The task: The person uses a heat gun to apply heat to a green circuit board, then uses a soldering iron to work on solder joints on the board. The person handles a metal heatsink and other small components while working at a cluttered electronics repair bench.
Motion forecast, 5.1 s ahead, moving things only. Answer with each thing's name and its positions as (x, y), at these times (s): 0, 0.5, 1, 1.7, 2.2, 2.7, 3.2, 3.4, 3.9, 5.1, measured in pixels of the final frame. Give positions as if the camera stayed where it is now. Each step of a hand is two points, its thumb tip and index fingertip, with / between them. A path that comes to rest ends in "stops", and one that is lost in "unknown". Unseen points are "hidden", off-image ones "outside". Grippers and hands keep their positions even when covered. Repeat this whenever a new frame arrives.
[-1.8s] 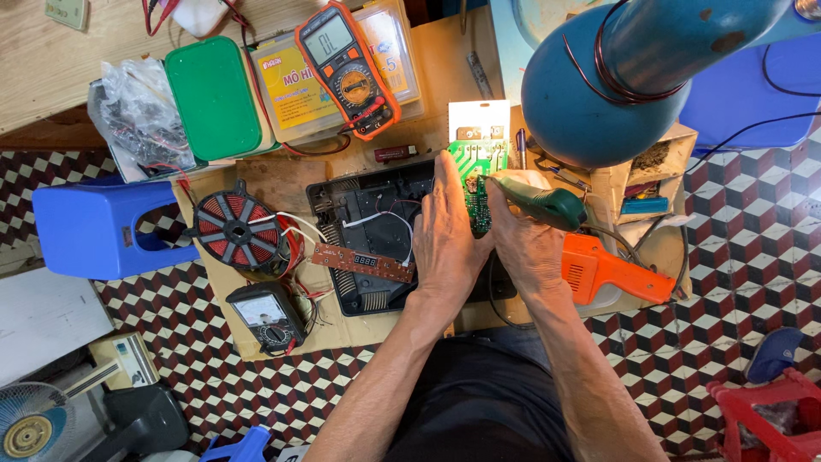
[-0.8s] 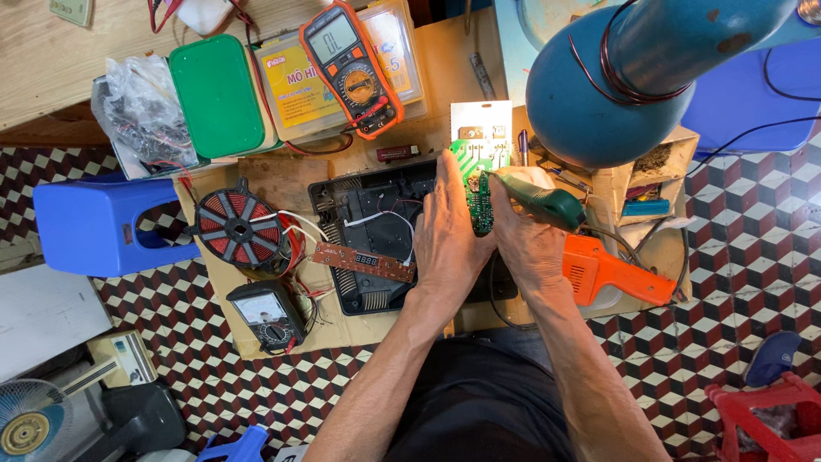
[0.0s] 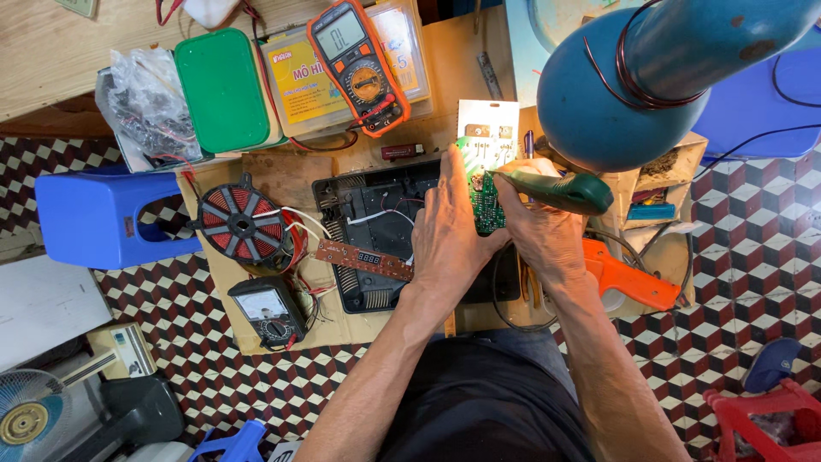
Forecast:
green-handled utility knife: (554, 189) (561, 196) (549, 205) (545, 201) (540, 201) (548, 193) (547, 192) (544, 192) (541, 194) (538, 203)
right hand: (501, 193)/(495, 183) (505, 197)/(497, 175) (496, 193)/(497, 185) (498, 198)/(492, 181) (512, 198)/(503, 168) (512, 194)/(504, 166) (515, 192)/(506, 162) (504, 194)/(499, 171) (504, 192)/(502, 167) (493, 201)/(493, 172)

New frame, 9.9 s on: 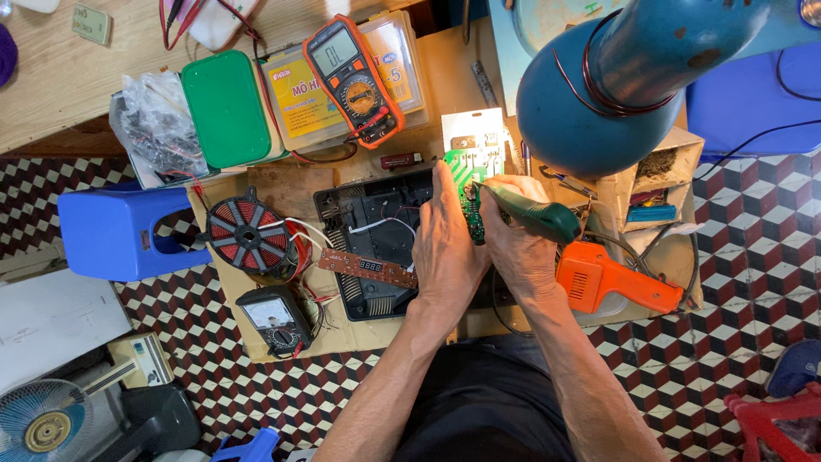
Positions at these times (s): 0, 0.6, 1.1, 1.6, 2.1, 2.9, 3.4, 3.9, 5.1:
green circuit board with metal heatsink: (473, 173) (474, 172) (474, 171) (473, 170) (474, 170) (482, 170) (483, 172) (483, 174) (521, 205)
green-handled utility knife: (530, 212) (533, 207) (534, 206) (538, 210) (581, 199) (562, 194) (568, 201) (573, 216) (613, 255)
left hand: (494, 243)/(434, 163) (492, 246)/(434, 164) (492, 246)/(433, 164) (497, 241)/(434, 162) (475, 202)/(444, 164) (482, 188)/(453, 182) (478, 192)/(451, 188) (473, 194)/(451, 183) (531, 265)/(488, 208)
right hand: (482, 196)/(487, 186) (493, 202)/(488, 180) (495, 201)/(491, 179) (478, 200)/(482, 188) (505, 187)/(503, 183) (489, 196)/(500, 179) (496, 201)/(494, 186) (494, 203)/(497, 191) (557, 214)/(546, 202)

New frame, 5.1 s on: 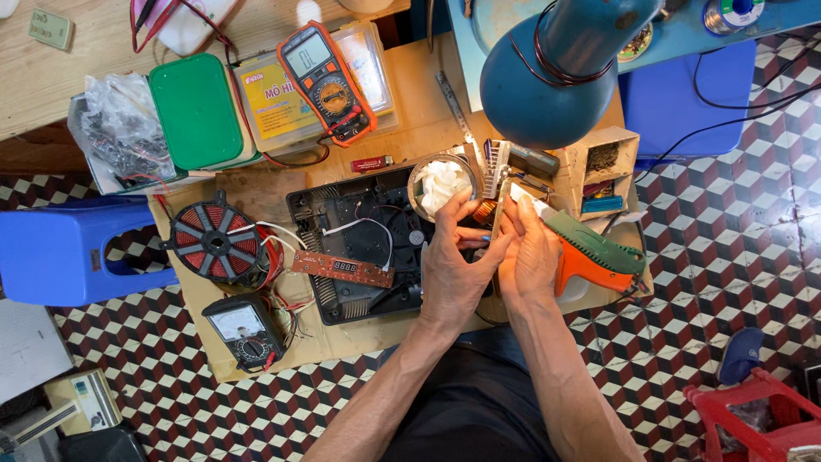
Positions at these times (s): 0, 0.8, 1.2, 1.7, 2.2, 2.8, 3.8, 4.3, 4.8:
green circuit board with metal heatsink: (495, 193) (500, 198) (500, 200) (501, 206) (517, 216) (459, 202) (445, 178) stops
green-handled utility knife: (577, 235) (583, 228) (583, 227) (578, 226) (566, 224) (571, 235) (523, 201) (531, 194) (574, 234)
left hand: (508, 241)/(467, 191) (531, 249)/(487, 194) (532, 252)/(486, 194) (542, 270)/(487, 197) (524, 293)/(493, 273) (487, 243)/(456, 207) (442, 188)/(430, 162) (443, 183)/(431, 158) (438, 183)/(430, 159)
right hand: (526, 202)/(516, 193) (524, 201)/(507, 199) (521, 201)/(506, 200) (521, 207)/(500, 203) (535, 207)/(497, 191) (498, 200)/(489, 195) (456, 200)/(460, 184) (460, 194)/(466, 185) (509, 198)/(514, 188)

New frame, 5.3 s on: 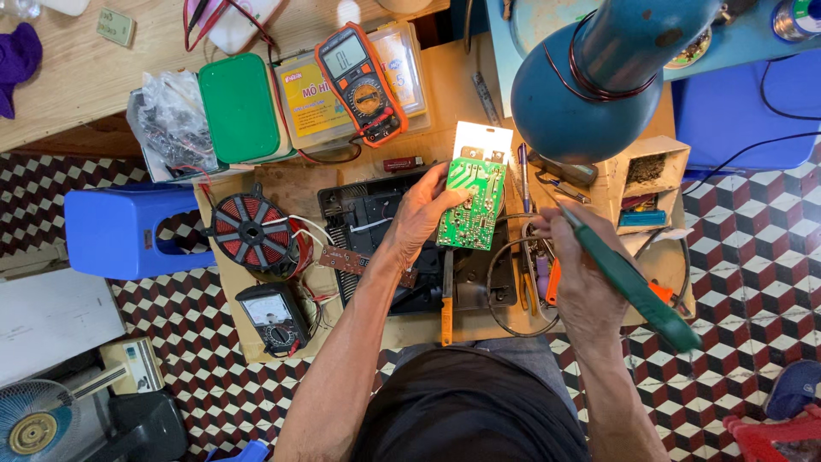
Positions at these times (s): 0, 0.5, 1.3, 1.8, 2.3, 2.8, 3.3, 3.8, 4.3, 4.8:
green-handled utility knife: (622, 276) (660, 275) (546, 200) (562, 212) (565, 201) (567, 205) stops
left hand: (464, 192)/(466, 164) (468, 196)/(473, 172) (469, 202)/(461, 165) (474, 201)/(467, 154) (478, 200)/(476, 151) stops
right hand: (557, 230)/(559, 212) (575, 235)/(572, 211) (498, 204)/(502, 192) (492, 208)/(494, 201) (494, 201)/(495, 197) (493, 209)/(494, 199) (493, 201)/(495, 199) stops

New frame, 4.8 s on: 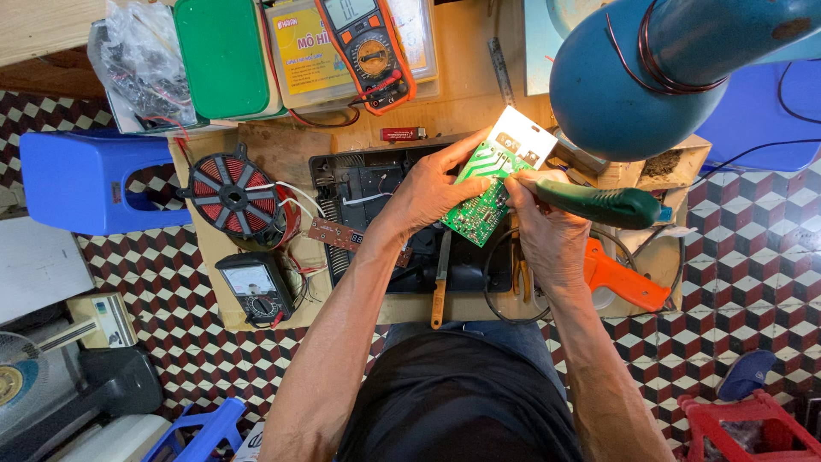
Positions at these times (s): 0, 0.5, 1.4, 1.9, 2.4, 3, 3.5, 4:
green-handled utility knife: (588, 201) (589, 196) (594, 190) (595, 197) (590, 194) (597, 187) (602, 182) (605, 192)

